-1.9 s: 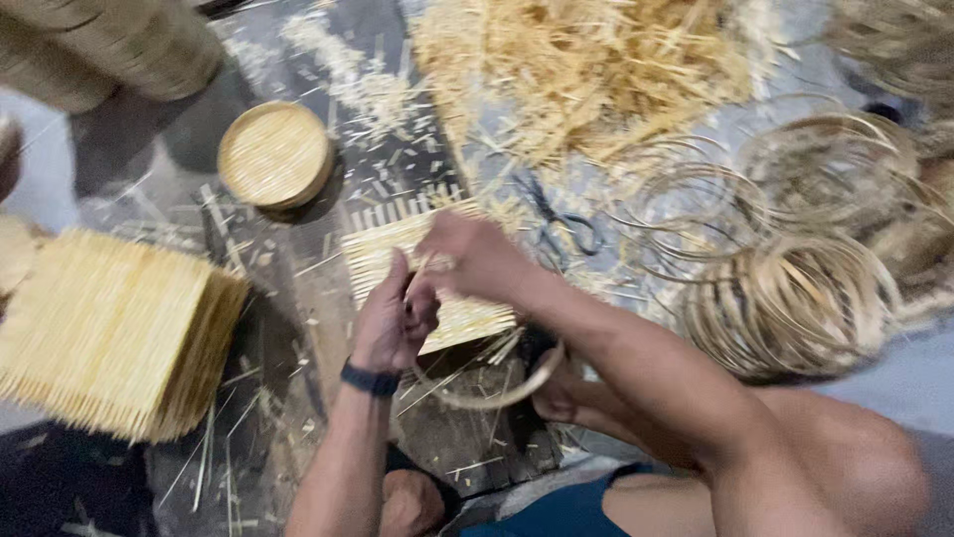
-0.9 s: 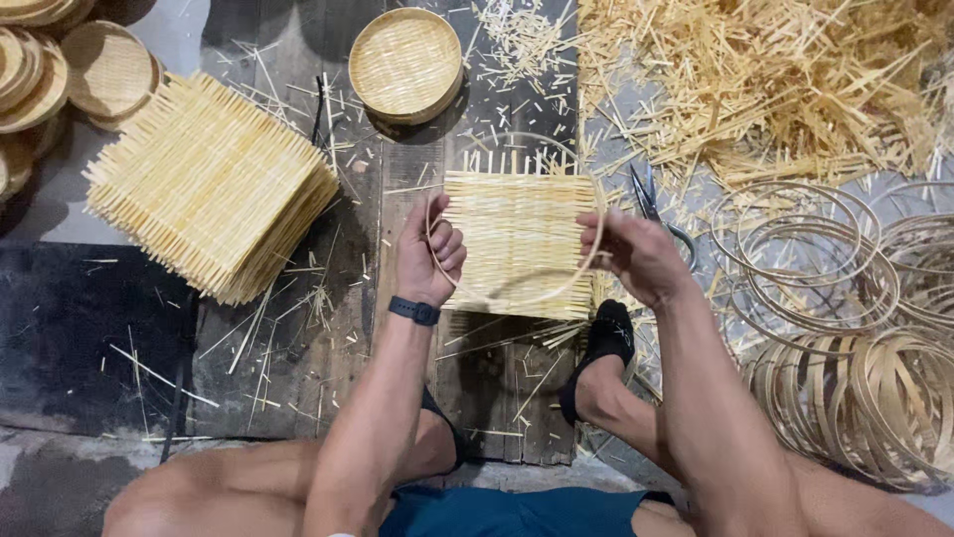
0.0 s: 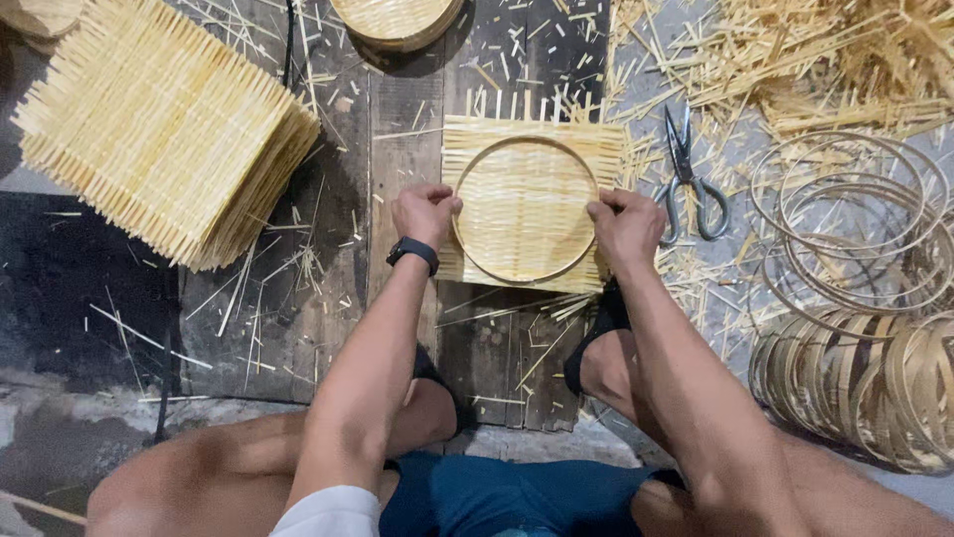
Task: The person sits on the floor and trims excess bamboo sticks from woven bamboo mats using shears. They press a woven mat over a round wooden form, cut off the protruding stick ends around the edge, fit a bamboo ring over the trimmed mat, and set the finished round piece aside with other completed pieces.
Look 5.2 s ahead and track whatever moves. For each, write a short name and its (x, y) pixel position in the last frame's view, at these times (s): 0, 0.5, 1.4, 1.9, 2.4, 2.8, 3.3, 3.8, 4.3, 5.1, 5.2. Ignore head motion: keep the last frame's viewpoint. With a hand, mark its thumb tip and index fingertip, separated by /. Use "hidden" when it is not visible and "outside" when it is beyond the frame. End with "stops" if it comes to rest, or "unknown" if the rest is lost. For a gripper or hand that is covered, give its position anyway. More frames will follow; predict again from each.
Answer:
round wooden form with handle: hidden hidden hidden hidden hidden hidden (533, 181) (513, 199) (532, 209) stops
metal shears: (686, 179) (686, 179) (686, 179) (686, 179) (686, 179) (686, 179) (686, 179) (674, 182) (685, 221) (609, 242) (636, 230)
left hand: (456, 202)/(447, 192) (458, 201)/(449, 194) (534, 147)/(535, 136) (530, 124)/(530, 124) (526, 130)/(508, 151) (528, 123)/(509, 145) (515, 235)/(526, 219) (548, 199)/(460, 171) (556, 235)/(522, 160) (544, 255)/(539, 170) (546, 252)/(539, 168)
right hand: (594, 204)/(605, 191) (595, 205)/(605, 194) (488, 287)/(496, 225) (534, 160)/(535, 132) (552, 131)/(560, 154) (556, 132)/(556, 162) (729, 229)/(740, 229) (666, 223)/(699, 199) (653, 248)/(654, 267) (592, 251)/(602, 284) (611, 241)/(620, 271)

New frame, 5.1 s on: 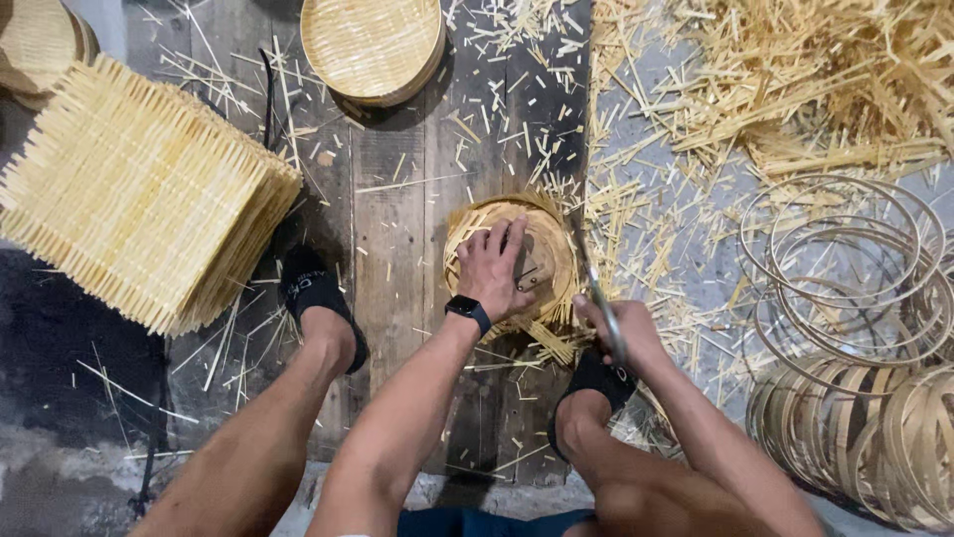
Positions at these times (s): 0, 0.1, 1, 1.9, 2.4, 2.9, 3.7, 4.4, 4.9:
thin bamboo ring: (511, 261) (511, 260) (525, 274) (527, 285) (526, 284) (521, 285) stops
woven bamboo mat: (511, 264) (511, 262) (524, 278) (525, 285) (523, 283) stops
round wooden form with handle: (520, 260) (520, 260) (532, 272) (535, 282) (534, 287) (527, 284) stops
metal shears: (595, 291) (620, 281) (610, 260) (619, 257) (597, 253) (599, 251) (597, 255) (591, 251) (599, 249)
left hand: (531, 301)/(522, 218) (532, 298)/(522, 217) (553, 310)/(543, 242) (534, 309)/(539, 235) (516, 316)/(556, 254) (543, 321)/(538, 267) (526, 339)/(554, 271) (526, 320)/(539, 244) (536, 325)/(537, 246)
right hand: (579, 299)/(590, 331) (596, 290)/(608, 319) (627, 272)/(650, 264) (632, 267)/(653, 254) (622, 266)/(643, 250) (621, 268)/(641, 256) (620, 266)/(630, 250) (609, 265)/(632, 245) (619, 261)/(631, 247)

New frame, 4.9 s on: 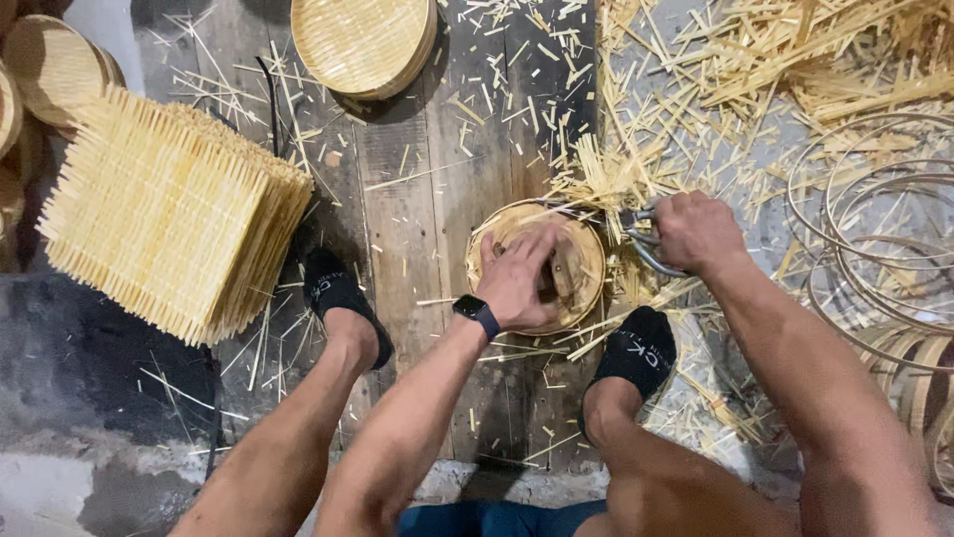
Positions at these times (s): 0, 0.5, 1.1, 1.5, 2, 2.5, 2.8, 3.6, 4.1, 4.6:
thin bamboo ring: (537, 267) (538, 275) (564, 282) (562, 282) (557, 278) (549, 248) (545, 246) (536, 276) (529, 274) (468, 108)
woven bamboo mat: (537, 267) (538, 275) (564, 282) (562, 282) (557, 278) (549, 248) (545, 246) (536, 276) (529, 274) (468, 108)
round wooden form with handle: (543, 267) (544, 276) (557, 286) (556, 283) (552, 277) (546, 247) (543, 240) (535, 279) (723, 229) (736, 252)
metal shears: (626, 221) (659, 199) (710, 190) stops
left hand: (561, 308)/(555, 225) (568, 314)/(584, 249) (551, 214)/(541, 214) (541, 210)/(534, 207) (500, 256)/(490, 249) (517, 297)/(526, 291) (506, 288)/(510, 283) (462, 244)/(483, 242) (588, 299)/(558, 270) (456, 205)/(475, 188)
right hand: (651, 231)/(664, 215) (667, 226)/(685, 217) (614, 250)/(618, 245) (613, 249)/(618, 246) (613, 279)/(614, 280) (598, 292)/(596, 301) (590, 286)/(588, 294) (521, 316)/(508, 247) (714, 256)/(786, 193) (730, 278)/(795, 227)

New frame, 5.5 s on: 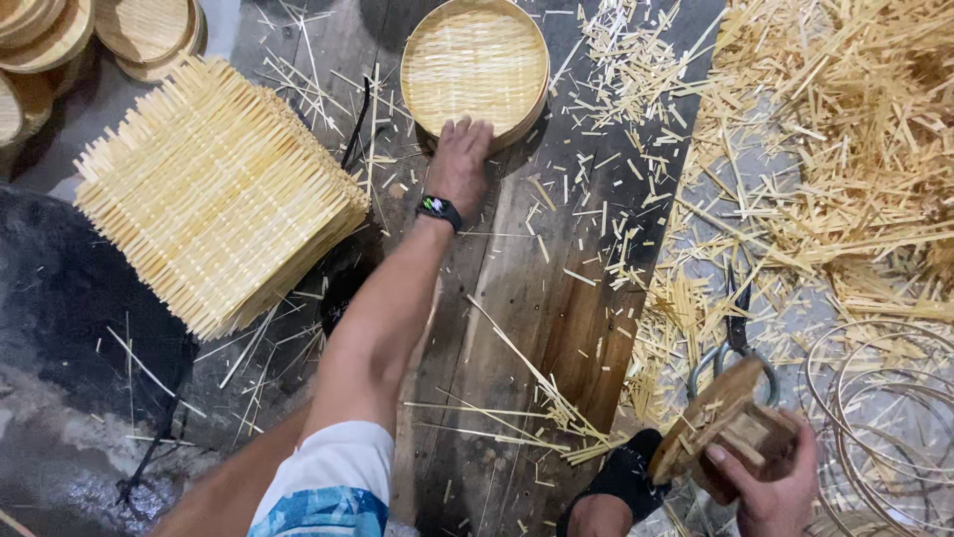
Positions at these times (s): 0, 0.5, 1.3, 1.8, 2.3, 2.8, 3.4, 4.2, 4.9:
woven bamboo mat: (475, 69) (476, 116) stops
round wooden form with handle: (721, 428) (583, 330) (562, 310) hidden hidden hidden hidden hidden hidden
woven bamboo mat: (212, 194) (212, 194) (132, 171) (558, 333) (540, 340) (567, 355) stops
thin bamboo ring: hidden hidden hidden hidden hidden (931, 430) (725, 522) (637, 536) (612, 396)
left hand: (469, 159)/(488, 125) (527, 291)/(531, 282) (166, 186)/(161, 163) (539, 404)/(541, 362) (471, 325)/(461, 312) (455, 304)/(419, 268) (705, 445)/(735, 438) (575, 351)/(576, 420) (505, 297)/(503, 338)
right hand: (719, 453)/(773, 411) (658, 349)/(627, 340) (645, 379)/(624, 376) (623, 354)/(631, 347) (637, 373)/(647, 362) (887, 466)/(890, 459) outside (610, 435)/(650, 414) (786, 376)/(718, 381)

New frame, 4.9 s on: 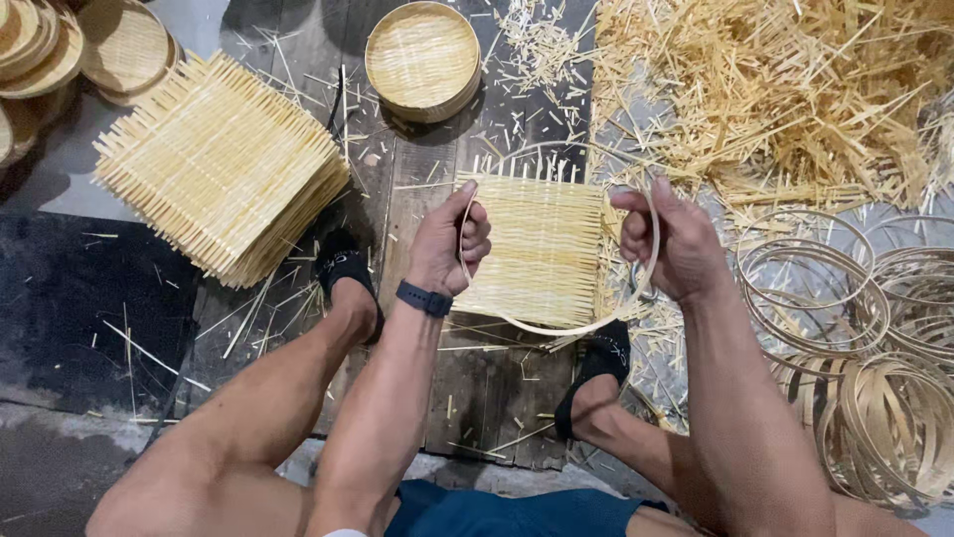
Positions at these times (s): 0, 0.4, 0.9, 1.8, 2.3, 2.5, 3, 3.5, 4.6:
woven bamboo mat: (529, 249) (529, 249) (529, 249) (529, 249) (529, 249) (529, 249) (530, 239) (536, 235) (523, 274)
thin bamboo ring: (558, 239) (558, 252) (554, 241) (520, 260) (523, 260) (525, 263) (531, 266) (533, 266) (515, 280)
left hand: (470, 184)/(472, 214) (470, 192)/(470, 225) (464, 197)/(473, 220) (460, 254)/(454, 251) (464, 255)/(457, 253) (464, 256)/(457, 253) (508, 216)/(506, 201) (526, 205)/(527, 209) (501, 321)/(523, 303)
right hand: (660, 186)/(624, 211) (659, 188)/(623, 214) (657, 192)/(628, 213) (582, 257)/(588, 250) (583, 258)/(589, 252) (584, 262)/(592, 258) (517, 303)/(542, 244) (504, 297)/(507, 264) (659, 293)/(668, 287)

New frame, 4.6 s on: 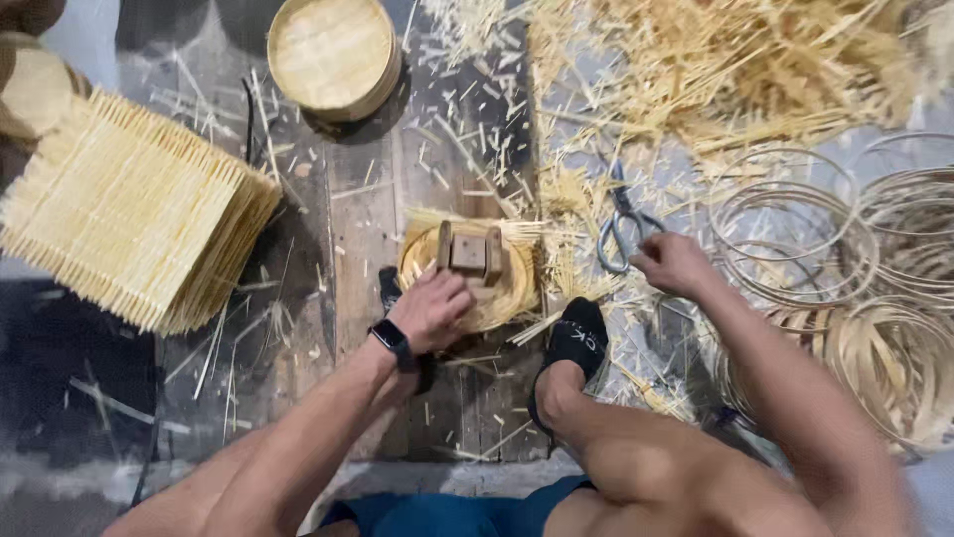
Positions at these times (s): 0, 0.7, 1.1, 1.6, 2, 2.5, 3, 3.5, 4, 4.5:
round wooden form with handle: (470, 260) (472, 244) (480, 247) (490, 250) (490, 250) (499, 256) (502, 259) (499, 264) (496, 263) (491, 262)
metal shears: (623, 213) (632, 253) (612, 289) (573, 249) (579, 244) (559, 233) (563, 234) (571, 232) (551, 228) (561, 229)
woven bamboo mat: (471, 268) (467, 246) (478, 251) (487, 254) (488, 255) (497, 263) (496, 262) stops
thin bamboo ring: (470, 272) (466, 245) (478, 254) (487, 254) (487, 254) (497, 261) stops
left hand: (463, 316)/(479, 296) (500, 276)/(448, 214) (518, 273)/(466, 212) (527, 275)/(486, 215) (525, 280)/(492, 218) (515, 306)/(515, 231) (513, 284)/(494, 218) (499, 292)/(516, 230) (521, 276)/(463, 225) (504, 302)/(492, 226)
right hand: (628, 258)/(639, 249) (608, 286)/(626, 299) (606, 310)/(630, 308) (595, 265)/(612, 250) (597, 261)/(610, 247) (579, 253)/(608, 235) (588, 243)/(606, 237) (585, 236)/(602, 223) (566, 253)/(595, 232) (572, 235)/(593, 227)

